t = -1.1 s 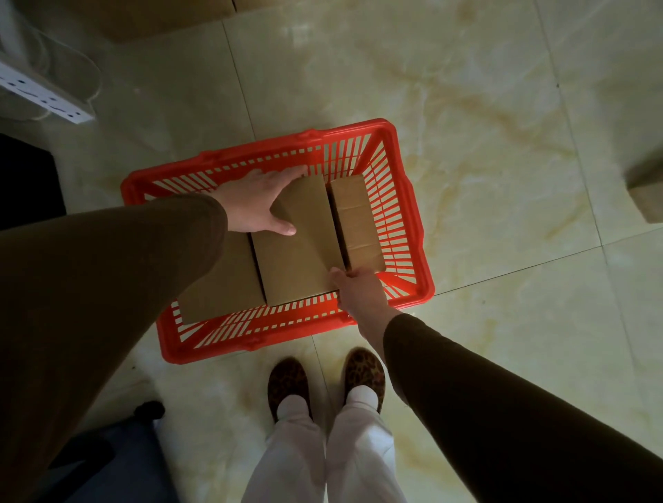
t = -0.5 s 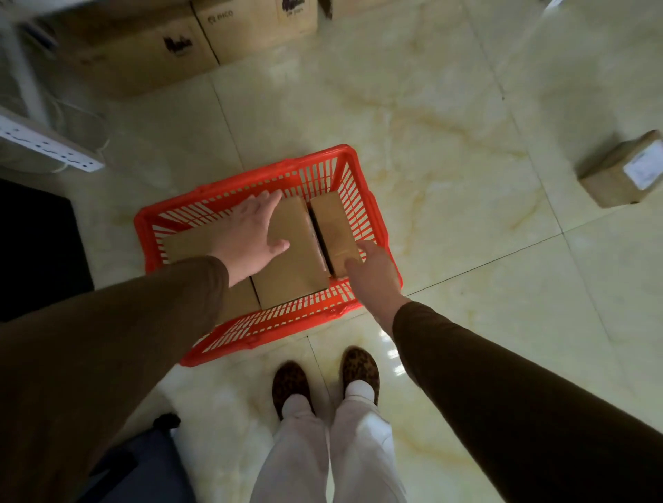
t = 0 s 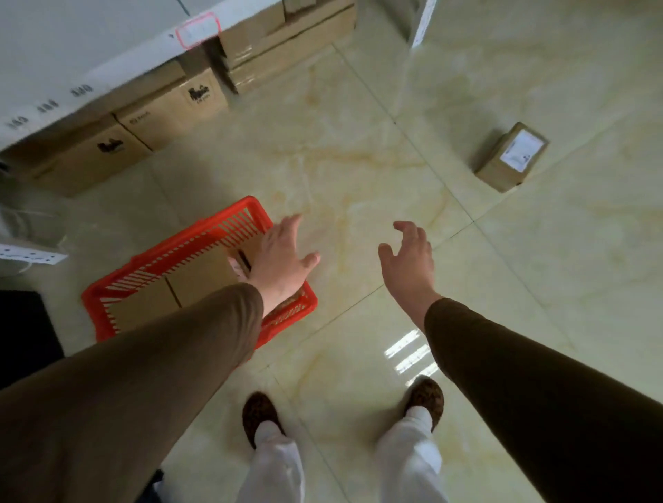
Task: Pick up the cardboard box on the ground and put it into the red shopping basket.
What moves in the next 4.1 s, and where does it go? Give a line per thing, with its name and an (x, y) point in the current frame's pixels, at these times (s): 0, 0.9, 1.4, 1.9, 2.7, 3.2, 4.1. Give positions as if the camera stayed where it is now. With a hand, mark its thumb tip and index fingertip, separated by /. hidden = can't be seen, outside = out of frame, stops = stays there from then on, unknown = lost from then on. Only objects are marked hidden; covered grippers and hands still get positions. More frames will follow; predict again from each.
small cardboard box with white shipping label: (514, 158) (514, 158) (514, 158) (514, 158) (506, 161) (489, 143) (329, 235)
left hand: (317, 250)/(298, 211) (510, 185)/(477, 160) (575, 156)/(535, 141) (554, 137)/(516, 137) (520, 152)/(506, 158) (504, 143)/(476, 139) (321, 243)/(292, 239)
right hand: (387, 244)/(396, 224) (577, 176)/(580, 166) (633, 133)/(625, 127) (587, 111)/(581, 104) (541, 133)/(531, 128) (543, 108)/(535, 102) (363, 207)/(359, 172)

